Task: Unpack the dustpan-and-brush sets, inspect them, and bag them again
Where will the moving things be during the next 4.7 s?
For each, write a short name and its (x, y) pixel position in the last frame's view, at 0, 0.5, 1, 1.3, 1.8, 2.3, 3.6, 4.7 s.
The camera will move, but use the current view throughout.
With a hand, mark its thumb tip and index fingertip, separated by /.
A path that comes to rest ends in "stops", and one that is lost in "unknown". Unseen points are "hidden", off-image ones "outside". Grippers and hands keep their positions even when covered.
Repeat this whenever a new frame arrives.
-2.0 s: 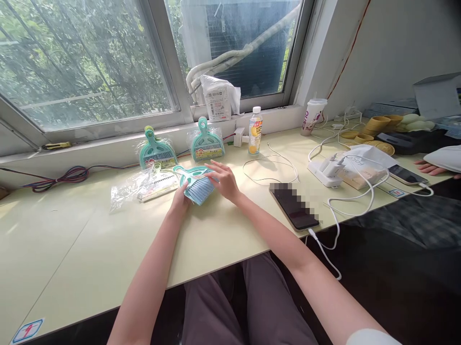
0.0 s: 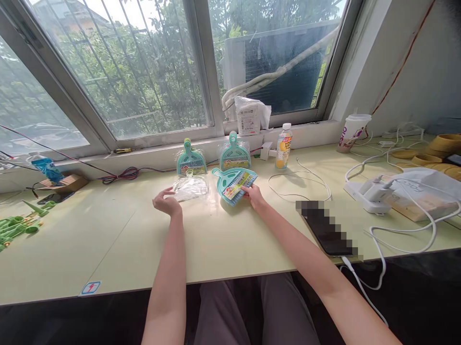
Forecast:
teal dustpan-and-brush set: (235, 184) (237, 184) (247, 188) (239, 191) (229, 187) (229, 176) (229, 176) (217, 181)
clear plastic bag: hidden (195, 195) (205, 194) (204, 188) (214, 175) (228, 173) (229, 176) (217, 181)
right hand: (241, 186)/(242, 184) (247, 185)/(245, 182) (257, 187)/(255, 185) (249, 191)/(248, 187) (235, 189)/(236, 186) (236, 183)/(237, 182) (240, 179)/(238, 179) (244, 186)/(238, 179)

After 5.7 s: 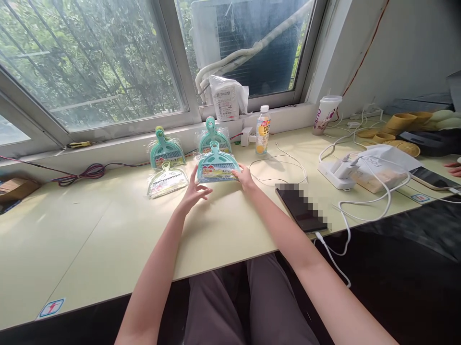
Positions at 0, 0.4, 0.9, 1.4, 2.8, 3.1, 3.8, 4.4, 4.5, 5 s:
teal dustpan-and-brush set: (217, 166) (206, 171) (211, 166) (218, 152) (212, 144) stops
clear plastic bag: (217, 166) (206, 171) (211, 166) (218, 152) (212, 144) stops
green dustpan: (167, 181) (167, 181) (167, 181) (162, 183) (182, 186) (197, 189) (205, 185) (200, 176) (202, 178) (209, 181)
green brush with grey bristles: (167, 179) (167, 179) (167, 179) (161, 181) (180, 184) (196, 188) (205, 184) (201, 176) (203, 178) (209, 181)
clear plastic bag: (167, 182) (167, 182) (167, 182) (161, 183) (177, 187) (191, 191) (204, 186) (197, 177) (199, 179) (203, 183)
colourful printed label card: (169, 187) (169, 187) (169, 187) (166, 189) hidden hidden (211, 194) (210, 182) (211, 183) (216, 186)
left hand: (210, 186)/(197, 167) (194, 182)/(191, 178) (194, 183)/(189, 175) (176, 190)/(180, 186) (193, 189)/(195, 192) (212, 193)/(214, 195) unknown

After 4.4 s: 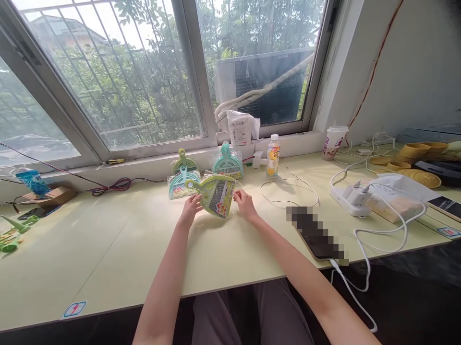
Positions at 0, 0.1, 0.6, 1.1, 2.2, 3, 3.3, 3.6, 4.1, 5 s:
green dustpan: (216, 194) (218, 195) (224, 199) (234, 187) (220, 202) (231, 204) (228, 207) (232, 211) (211, 212) (208, 215)
green brush with grey bristles: (217, 194) (219, 195) (224, 199) (234, 187) (222, 204) (227, 208) (225, 209) (228, 211) (256, 210) (255, 212)
clear plastic bag: (215, 195) (216, 196) (220, 200) (159, 203) (168, 213) stops
colourful printed label card: (225, 199) (227, 201) (231, 204) (241, 193) (290, 189) stops
left hand: (203, 195)/(202, 195) (204, 195)/(204, 195) (206, 200)/(207, 200) (155, 210)/(142, 206) (209, 193)/(213, 199) (220, 196)/(222, 191) (220, 196)/(221, 192) (220, 195)/(225, 193) (200, 203)/(199, 208) (199, 202)/(196, 206)
right hand: (233, 195)/(232, 198) (233, 195)/(235, 196) (232, 196)/(235, 191) (245, 190)/(247, 188) (250, 186)/(244, 188) (225, 197)/(228, 196) (229, 194)/(229, 197) (234, 190)/(232, 200) (251, 193)/(250, 197) (246, 204)/(249, 202)

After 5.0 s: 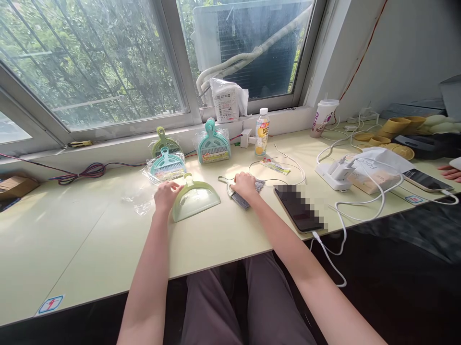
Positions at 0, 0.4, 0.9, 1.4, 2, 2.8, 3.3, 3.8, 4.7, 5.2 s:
green dustpan: (194, 198) (208, 193) (229, 188) (227, 188) (227, 190) (206, 182) (206, 184) (210, 182) (205, 174) (212, 174)
green brush with grey bristles: (242, 193) (233, 191) (230, 191) (228, 191) (229, 193) (206, 184) (207, 185) (208, 186) (205, 173) (212, 174)
colourful printed label card: (277, 168) (277, 168) (277, 168) (277, 168) (277, 168) (273, 166) (253, 170) (215, 179) (212, 180) (218, 180)
left hand: (183, 186)/(180, 190) (193, 189)/(189, 196) (210, 194)/(212, 193) (203, 193)/(211, 192) (204, 186)/(207, 178) (196, 178)/(196, 175) (195, 180)/(196, 177) (202, 179)/(202, 177) (202, 181)/(196, 173) (172, 184)/(163, 179)
right hand: (233, 185)/(235, 182) (227, 181)/(228, 179) (219, 188)/(220, 186) (217, 190)/(218, 188) (217, 186)/(219, 184) (253, 170)/(256, 167) (244, 173)/(246, 171) (206, 186)/(204, 176) (215, 177)/(221, 171) (218, 177)/(221, 176)

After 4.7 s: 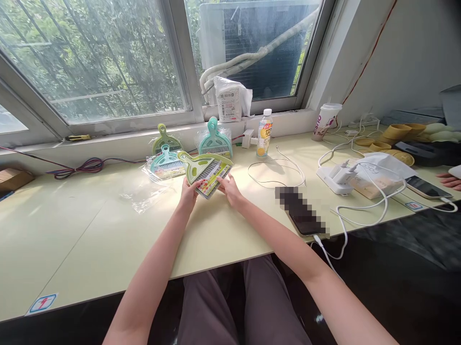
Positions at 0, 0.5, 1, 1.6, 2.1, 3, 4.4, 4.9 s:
green dustpan: (207, 173) (214, 174) (215, 177) (212, 184) (213, 176) (210, 180) (217, 163) (211, 170)
green brush with grey bristles: (207, 172) (214, 173) (214, 176) (211, 183) (212, 175) (209, 178) (217, 165) (213, 169)
clear plastic bag: (143, 198) (142, 200) (163, 192) (169, 178) (185, 161) (198, 174) (213, 156) (208, 162)
colourful printed label card: (214, 179) (220, 180) (221, 181) (218, 188) (219, 181) (215, 185) (223, 172) (219, 177)
left hand: (204, 180)/(198, 172) (173, 183)/(163, 177) (172, 193)/(178, 184) (178, 192)/(183, 180) (188, 183)/(193, 168) (202, 179)/(205, 169) (204, 176)/(198, 172) (206, 184)/(209, 181)
right hand: (217, 177)/(222, 171) (220, 177)/(223, 176) (223, 179)/(224, 176) (219, 185)/(220, 182) (220, 179)/(221, 177) (213, 183)/(215, 180) (222, 173)/(225, 172) (217, 177)/(221, 176)

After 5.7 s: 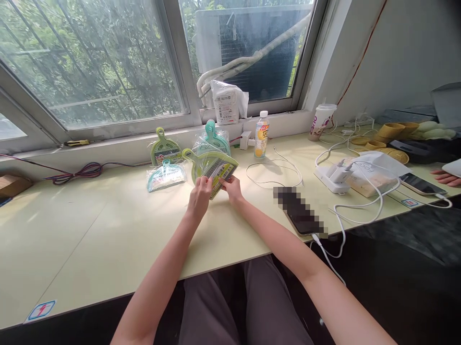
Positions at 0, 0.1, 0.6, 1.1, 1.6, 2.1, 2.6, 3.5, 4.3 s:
green dustpan: (212, 170) (212, 169) (214, 166) (213, 166) (215, 169) (217, 169) (216, 161) (203, 174) (215, 171)
green brush with grey bristles: (214, 170) (214, 169) (214, 166) (214, 166) (215, 169) (217, 169) (216, 161) (202, 173) (215, 171)
clear plastic bag: (210, 165) (211, 166) (213, 164) (213, 165) (215, 169) (217, 169) (216, 161) (203, 174) (215, 171)
colourful printed label card: (220, 177) (220, 177) (221, 174) (221, 176) (219, 178) (220, 179) (220, 170) (206, 180) (217, 180)
left hand: (208, 186)/(215, 179) (209, 186)/(215, 177) (209, 182)/(193, 169) (215, 183)/(212, 174) (213, 183)/(208, 174) (212, 184)/(207, 171) (211, 185)/(217, 180) unknown
right hand: (217, 177)/(221, 176) (217, 177)/(221, 176) (219, 175)/(223, 174) (220, 175)/(223, 174) (230, 170)/(229, 172) (234, 168)/(230, 172) (227, 171)/(229, 168) (224, 178)/(218, 178) (227, 177)/(232, 168)

